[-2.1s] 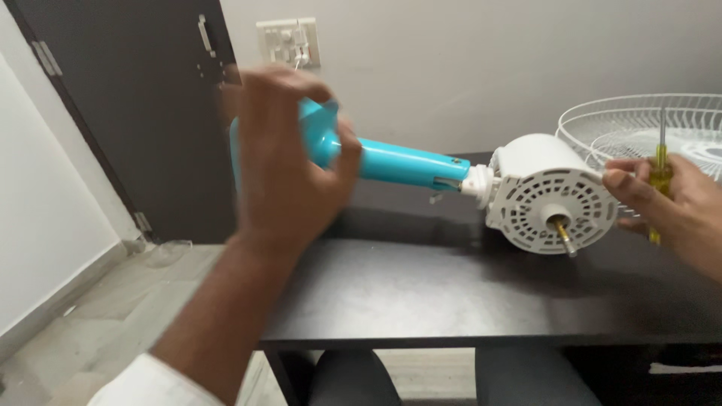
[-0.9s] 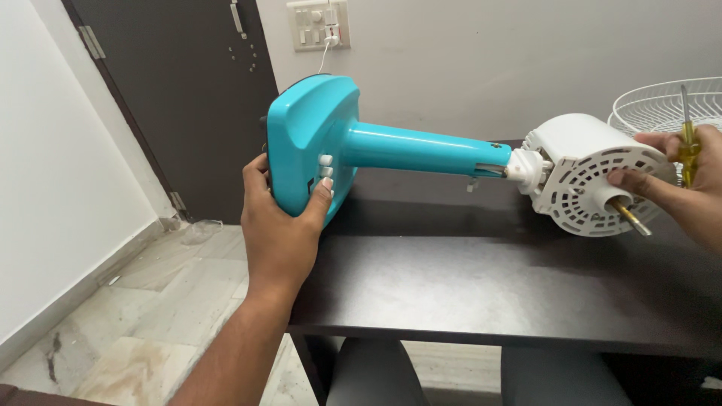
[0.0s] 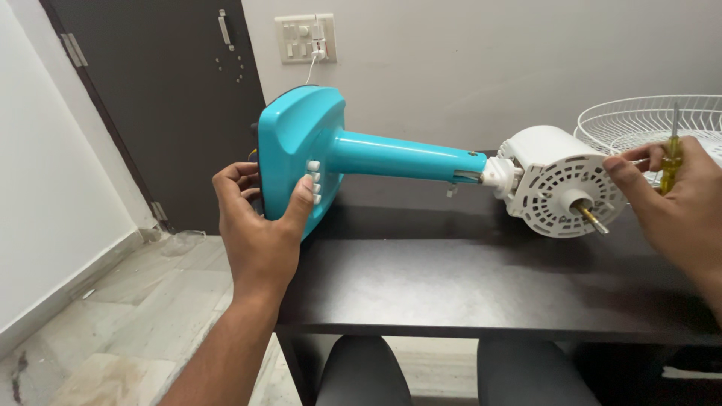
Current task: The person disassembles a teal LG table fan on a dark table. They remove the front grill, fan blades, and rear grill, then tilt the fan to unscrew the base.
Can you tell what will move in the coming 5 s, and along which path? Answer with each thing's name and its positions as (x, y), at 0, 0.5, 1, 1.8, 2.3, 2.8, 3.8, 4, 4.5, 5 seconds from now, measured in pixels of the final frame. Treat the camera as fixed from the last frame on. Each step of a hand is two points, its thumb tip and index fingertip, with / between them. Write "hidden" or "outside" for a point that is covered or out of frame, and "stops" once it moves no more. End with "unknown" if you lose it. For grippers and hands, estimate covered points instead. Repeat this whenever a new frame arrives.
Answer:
teal table fan body with white motor: (389, 157) (387, 151) (391, 147) (380, 152) (383, 150) (386, 137) (380, 131) stops
yellow tester screwdriver: (672, 158) (689, 142) (686, 142) (650, 147) (653, 140) (603, 117) (668, 44) (670, 56) (655, 76) (645, 131)
left hand: (311, 181)/(258, 166) (285, 175)/(245, 164) (306, 217)/(294, 225) (387, 401)/(390, 375) (365, 380)/(369, 355) (404, 349)/(403, 330) (396, 295)/(394, 279) (392, 278)/(399, 272) (387, 261)/(386, 260) (402, 374)/(425, 345)
right hand: (617, 160)/(642, 170) (631, 146)/(661, 158) (635, 144)/(661, 157) (604, 150)/(631, 164) (609, 143)/(634, 160) (582, 120)/(603, 128) (636, 77)/(675, 66) (634, 88)/(674, 77) (624, 105)/(660, 99) (609, 139)/(647, 153)

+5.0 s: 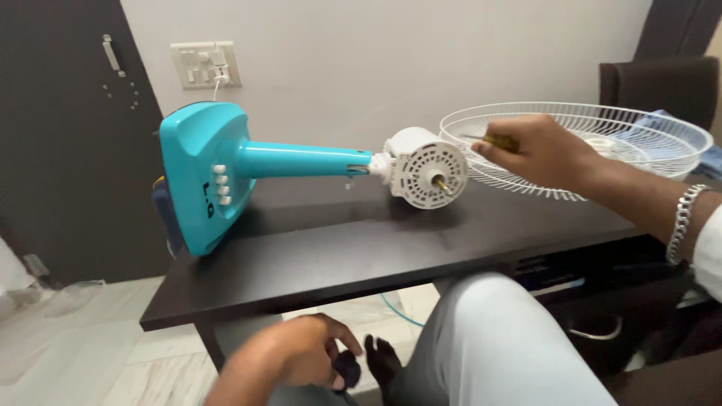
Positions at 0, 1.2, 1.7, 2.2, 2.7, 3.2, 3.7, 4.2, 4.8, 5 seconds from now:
teal table fan body with white motor: (289, 160) (289, 160) (289, 160) (289, 160) (289, 160) (289, 160) (289, 160) (289, 166) (287, 177) (287, 171)
yellow tester screwdriver: (499, 142) (530, 107) (565, 110) (591, 113) (609, 115) (617, 145) (552, 108) (479, 128) (477, 149) (479, 148)
black round blade knob: (347, 368) (482, 121) (531, 104) (562, 123) (588, 140) (581, 165) (577, 154) hidden hidden hidden
left hand: (334, 386)/(354, 354) (446, 102)/(453, 79) (381, 166)/(353, 147) (377, 144)/(355, 142) (352, 152)/(340, 147) (338, 129)/(333, 123) (291, 90)/(268, 72) (227, 129)/(233, 88) (198, 96)/(208, 97) (206, 97)/(220, 105)
right hand: (475, 150)/(503, 159) (503, 121)/(496, 111) (539, 121)/(538, 109) unknown

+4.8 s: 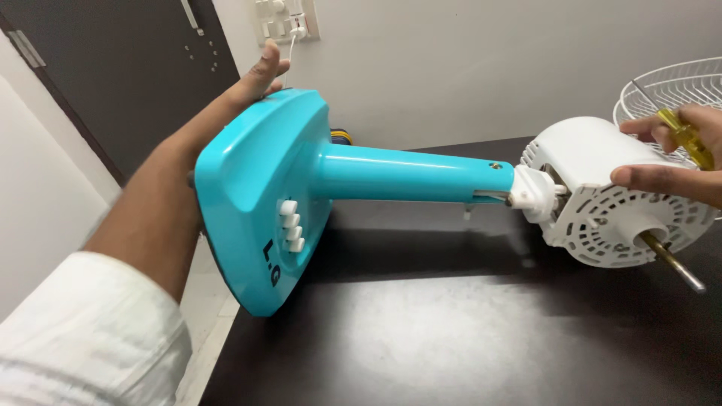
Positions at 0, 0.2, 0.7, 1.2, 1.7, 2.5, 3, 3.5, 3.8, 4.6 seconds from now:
teal table fan body with white motor: (389, 175) (388, 166) (390, 161) (394, 162) (389, 169) (371, 173) (378, 189) (466, 224) (514, 231) (489, 180)
yellow tester screwdriver: (677, 127) (688, 129) (686, 126) (720, 124) (706, 125) (607, 91) (586, 97) (518, 73) (714, 36) (676, 90)
left hand: (279, 65)/(290, 63) (289, 65)/(305, 71) (282, 60)/(288, 65) (254, 57)/(271, 76) (197, 56)/(282, 125) (243, 65)/(274, 72) (245, 85)/(288, 102) (371, 172)/(338, 135) (428, 171)/(370, 141) (322, 148)/(365, 164)
right hand: (617, 177)/(643, 139) (624, 167)/(652, 148) (619, 164)/(647, 141) (643, 163)/(673, 148) (634, 169)/(659, 140) (577, 145)/(607, 111) (555, 143)/(579, 108) (514, 101)/(520, 92) (646, 75)/(653, 79) (595, 150)/(622, 99)

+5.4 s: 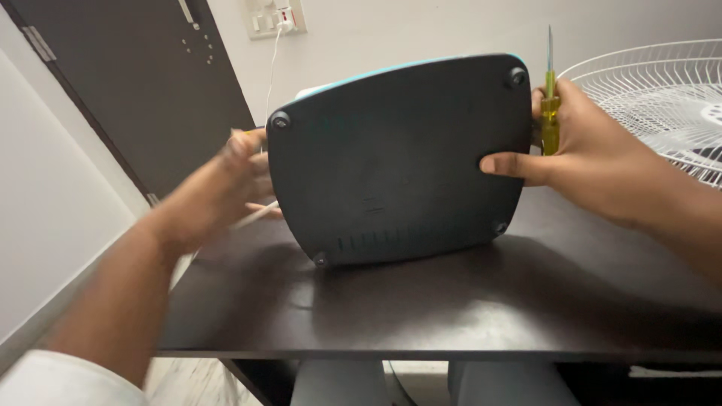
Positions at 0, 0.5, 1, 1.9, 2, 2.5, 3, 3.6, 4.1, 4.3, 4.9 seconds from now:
teal table fan body with white motor: (400, 164) (405, 170) (379, 151) (393, 156) (394, 155) (407, 184) (418, 178) (405, 184) stops
yellow tester screwdriver: (549, 107) (680, 93) outside (549, 84) (514, 102) (568, 105) (586, 86) hidden hidden hidden (578, 103)
left hand: (259, 147)/(292, 143) (323, 218)/(324, 147) (312, 190)/(322, 148) (321, 194)/(328, 141) (319, 195)/(324, 140) (307, 218)/(325, 157) (289, 161)/(276, 154) (288, 173)/(271, 191) (293, 176)/(280, 193) (289, 182)/(277, 200) (279, 176)/(258, 189)
right hand: (485, 163)/(516, 119) (635, 197)/(684, 111) outside (493, 160)/(520, 85) (461, 167)/(479, 96) (494, 214)/(524, 107) (581, 150)/(519, 98) (578, 123)/(494, 144) (587, 153)/(487, 161) (600, 148)/(488, 164) (626, 172)/(516, 132)

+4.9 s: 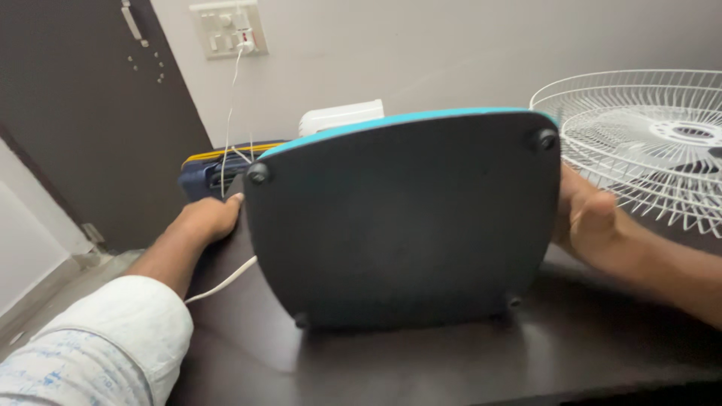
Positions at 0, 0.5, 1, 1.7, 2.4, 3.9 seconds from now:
teal table fan body with white motor: (404, 220) (429, 219) (410, 220) (404, 216) (399, 192) (427, 195)
yellow tester screwdriver: (561, 126) (601, 150) (563, 134) (578, 126) (525, 184) (571, 158)
left hand: (240, 194)/(216, 208) (290, 163)/(308, 140) (329, 236)/(316, 151) (252, 75)/(329, 127) (329, 170)/(336, 153) (357, 165)/(365, 151)
right hand: (620, 200)/(494, 153) (533, 225)/(552, 148) (514, 206)/(535, 148) (544, 156)/(553, 145) (512, 201)/(509, 181) (595, 167)/(575, 169)

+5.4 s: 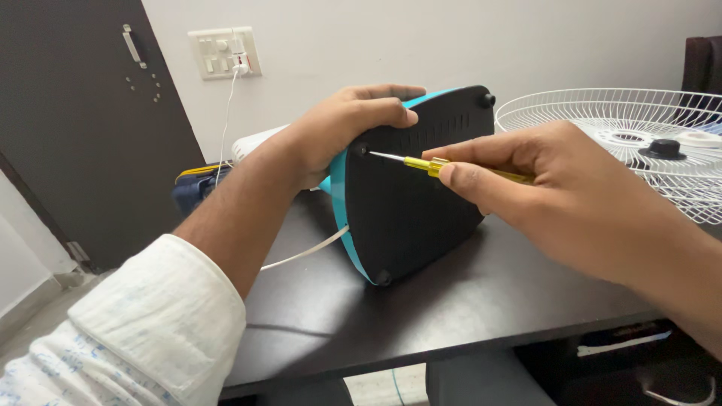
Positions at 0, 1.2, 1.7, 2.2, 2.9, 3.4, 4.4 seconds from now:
yellow tester screwdriver: (440, 168) (420, 156) (433, 160) (434, 158) (459, 133) (447, 145) (468, 155)
right hand: (455, 178)/(438, 167) (431, 150)/(439, 173) (434, 176)/(419, 147) (460, 156)/(427, 137) (443, 156)/(442, 125) (481, 127)/(466, 130) (440, 157)/(431, 142)

